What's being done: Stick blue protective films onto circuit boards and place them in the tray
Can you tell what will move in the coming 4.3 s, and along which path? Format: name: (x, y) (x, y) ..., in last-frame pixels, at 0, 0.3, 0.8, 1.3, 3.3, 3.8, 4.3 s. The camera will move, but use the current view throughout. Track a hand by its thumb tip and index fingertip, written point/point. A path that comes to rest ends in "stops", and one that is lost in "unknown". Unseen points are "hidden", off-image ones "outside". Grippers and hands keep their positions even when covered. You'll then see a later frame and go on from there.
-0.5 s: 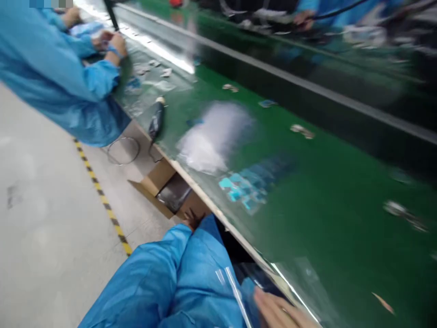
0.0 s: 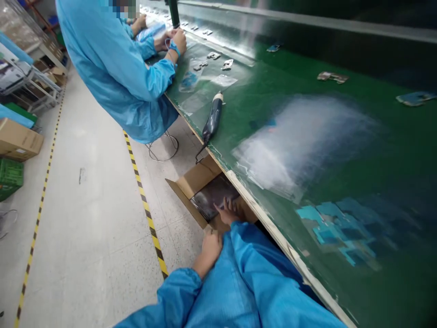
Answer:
stack of clear plastic sheets: (300, 146) (300, 146) (294, 142) (243, 175) (219, 193) stops
open cardboard box: (208, 194) (208, 194) (208, 194) (208, 194) hidden hidden (198, 183)
left hand: (223, 234)/(221, 231) (204, 201)/(205, 192) (276, 137)/(254, 117) (229, 164)/(211, 154) unknown

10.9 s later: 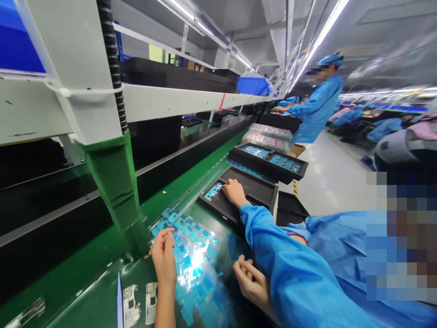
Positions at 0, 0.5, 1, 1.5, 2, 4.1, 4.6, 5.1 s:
right hand: (221, 190)/(221, 187) (216, 189)/(218, 187) (217, 182)/(219, 179) (217, 193)/(217, 190) (214, 190)/(216, 188) outside outside/(32, 327) outside

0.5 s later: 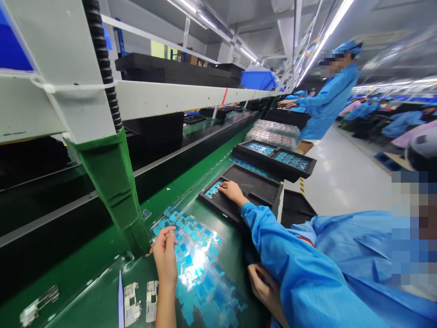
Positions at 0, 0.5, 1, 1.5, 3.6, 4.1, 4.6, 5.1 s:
right hand: (219, 187)/(221, 185) (219, 180)/(221, 177) (219, 192)/(220, 189) (217, 189)/(219, 187) outside outside/(37, 321) outside/(17, 325) outside

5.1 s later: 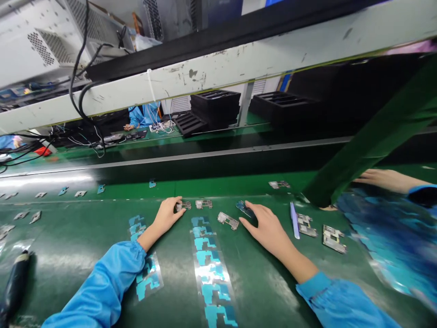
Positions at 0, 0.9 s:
right hand: (243, 217)/(243, 203) (232, 227)/(230, 216)

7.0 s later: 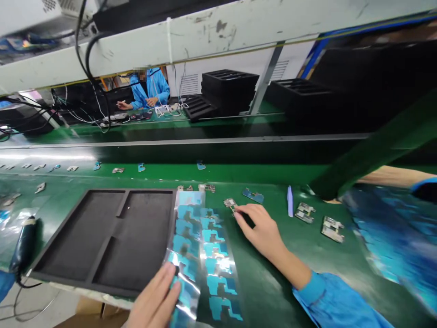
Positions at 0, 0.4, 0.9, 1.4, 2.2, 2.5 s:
strip of blue protective films: (186, 255) (197, 254) (198, 240) stops
strip of blue protective films: (218, 264) (218, 264) (218, 264) (218, 264) (218, 264) (239, 254)
silver circuit board: (231, 205) (237, 201) (241, 203) (237, 204) (234, 196) (235, 202)
left hand: (159, 306)/(173, 284) (195, 302)/(201, 281) (247, 228)/(232, 200) (240, 222)/(237, 197) (235, 195)/(230, 191) (239, 204)/(234, 197)
right hand: (240, 216)/(236, 212) (245, 221)/(233, 212) (251, 217)/(246, 193) (247, 218)/(246, 219) (239, 228)/(234, 223) (252, 228)/(243, 224)

